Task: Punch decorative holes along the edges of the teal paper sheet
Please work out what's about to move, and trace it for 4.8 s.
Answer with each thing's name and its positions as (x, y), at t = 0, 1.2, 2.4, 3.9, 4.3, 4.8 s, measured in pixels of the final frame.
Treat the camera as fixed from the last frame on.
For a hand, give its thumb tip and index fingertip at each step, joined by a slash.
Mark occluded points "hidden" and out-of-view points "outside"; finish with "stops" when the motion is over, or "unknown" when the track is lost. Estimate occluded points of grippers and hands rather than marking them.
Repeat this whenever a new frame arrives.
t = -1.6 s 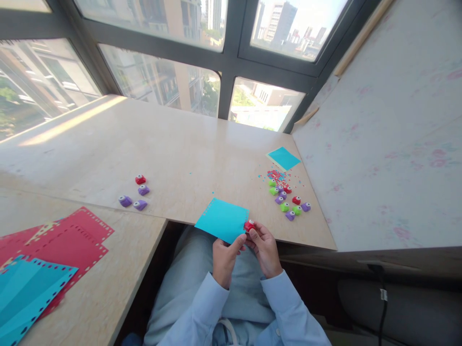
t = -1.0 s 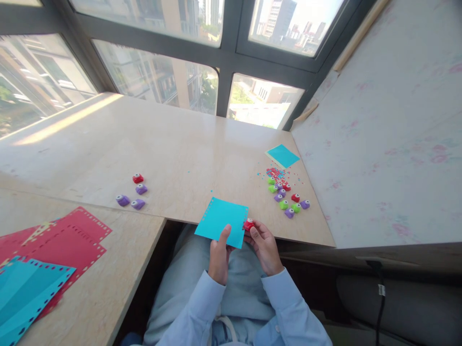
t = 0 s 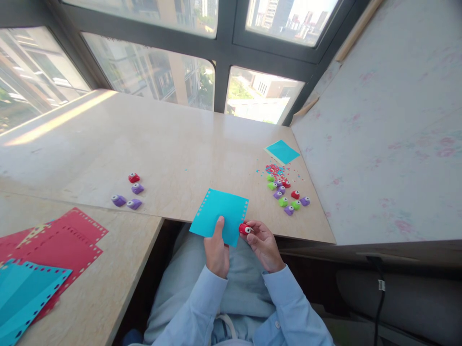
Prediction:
teal paper sheet with punched edges: (219, 216) (220, 210) (226, 198) (226, 197) (222, 200) (218, 197)
red craft punch: (245, 230) (244, 224) (249, 213) (252, 219) (258, 209) (265, 209)
left hand: (223, 217)/(221, 214) (223, 213)/(217, 208) (231, 202)/(223, 199) (227, 200)/(226, 196) (227, 203)/(228, 200) (221, 230)/(214, 221)
right hand: (249, 235)/(249, 226) (246, 224)/(247, 215) (253, 213)/(252, 203) (254, 223)/(247, 208) (263, 209)/(257, 204) (269, 204)/(261, 205)

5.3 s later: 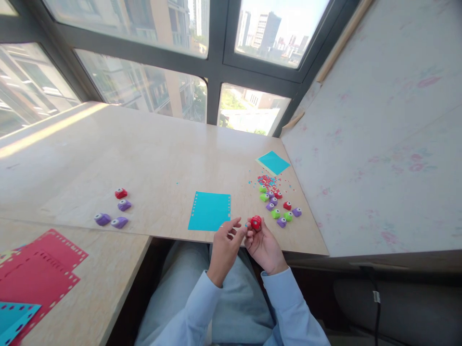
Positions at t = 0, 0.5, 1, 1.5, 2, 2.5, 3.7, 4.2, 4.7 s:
red craft punch: (256, 224) (258, 224) (271, 224) (276, 220) (274, 212) (261, 214) (262, 225) (271, 220) (259, 224)
left hand: (248, 228)/(243, 219) (248, 225)/(248, 226) (253, 215)/(254, 212) (260, 209)/(261, 211) (259, 211)/(259, 210) (263, 221)/(264, 212) (261, 230)/(259, 223) (259, 229)/(257, 226) (259, 230)/(257, 222)
right hand: (260, 218)/(251, 220) (262, 219)/(252, 221) (276, 217)/(265, 221) (282, 215)/(273, 220) (280, 211)/(274, 213) (266, 216)/(264, 211) (261, 228)/(261, 220) (272, 223)/(270, 216) (259, 230)/(263, 226)

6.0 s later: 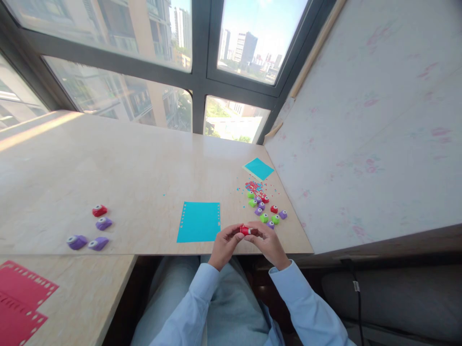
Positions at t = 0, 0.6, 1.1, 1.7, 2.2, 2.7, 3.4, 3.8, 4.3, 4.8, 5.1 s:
teal paper sheet with punched edges: (200, 221) (200, 221) (200, 221) (200, 221) (200, 221) (200, 221) (200, 221) (200, 221) (208, 222) (216, 219) (224, 219)
red craft punch: (245, 231) (281, 198) (277, 204) stops
purple craft punch: (98, 244) (98, 244) (98, 244) (98, 244) (102, 245) (118, 238) (175, 234) (191, 232) (192, 235) (178, 232) (193, 229)
left hand: (244, 234)/(244, 226) (245, 236)/(248, 235) (245, 236)/(248, 236) (146, 238)/(148, 232) (104, 252)/(100, 241) (126, 238)/(119, 236) (183, 231)/(174, 235) (198, 232)/(191, 234) (201, 234)/(195, 236) (185, 231)/(176, 225) (203, 230)/(198, 226)
right hand: (245, 237)/(245, 228) (281, 201)/(280, 198) (281, 202)/(277, 198) (252, 244)/(255, 256) (252, 238)/(249, 239) (249, 239)/(250, 247) (250, 240)/(257, 254) (236, 241)/(234, 232) (222, 221)/(219, 225) (225, 218)/(226, 221) (234, 217)/(235, 221)

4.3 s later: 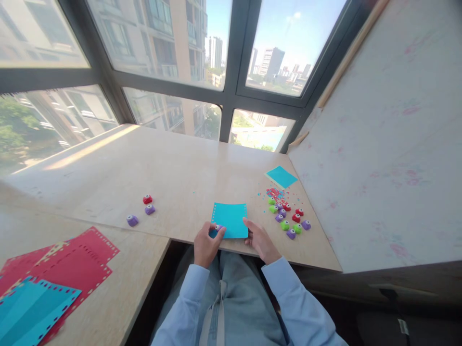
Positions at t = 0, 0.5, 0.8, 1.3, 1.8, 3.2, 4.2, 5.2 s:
teal paper sheet with punched edges: (230, 220) (237, 219) (245, 220) (242, 218) (239, 220) (236, 217) stops
purple craft punch: (216, 228) (205, 223) (217, 223) (221, 221) stops
left hand: (224, 228)/(218, 230) (211, 223)/(204, 217) (226, 225)/(221, 222) (227, 224)/(222, 218) (223, 218)/(215, 224) (220, 220)/(219, 219) (223, 222)/(221, 222) (221, 218)/(219, 220)
right hand: (244, 219)/(241, 223) (246, 217)/(247, 221) (255, 218)/(256, 222) (254, 213)/(255, 221) (251, 214)/(251, 221) (250, 209)/(248, 215) stops

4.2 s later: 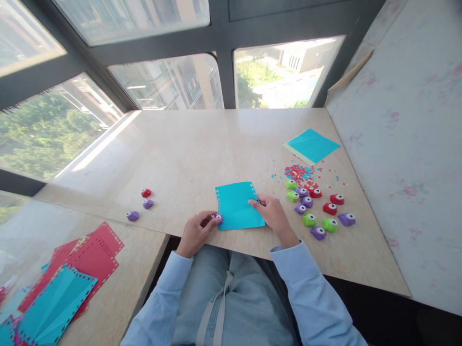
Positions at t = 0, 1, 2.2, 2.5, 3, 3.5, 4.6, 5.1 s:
left hand: (219, 219)/(219, 215) (214, 216)/(215, 215) (221, 214)/(210, 219) stops

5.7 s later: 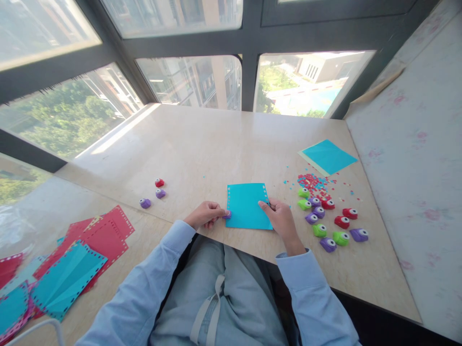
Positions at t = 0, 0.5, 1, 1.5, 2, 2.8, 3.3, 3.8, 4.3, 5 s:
purple craft punch: (227, 214) (227, 215) (227, 215) (224, 215) (221, 211) (227, 225) (272, 227) (283, 213) (276, 214) (278, 217)
left hand: (232, 213)/(217, 216) (232, 213)/(216, 215) (233, 213)/(216, 212) (227, 212)/(214, 213) (225, 210)/(217, 206) (230, 229)/(227, 224) (252, 247)/(256, 235) (270, 233)/(266, 213) (270, 232)/(265, 219) (270, 231)/(265, 219)
right hand: (260, 201)/(266, 213) (261, 201)/(268, 213) (261, 202)/(270, 213) (263, 202)/(269, 213) (265, 202)/(265, 205) (250, 244)/(249, 231) (268, 231)/(269, 216) (285, 217)/(276, 209) (277, 219)/(272, 205) (278, 219)/(274, 209)

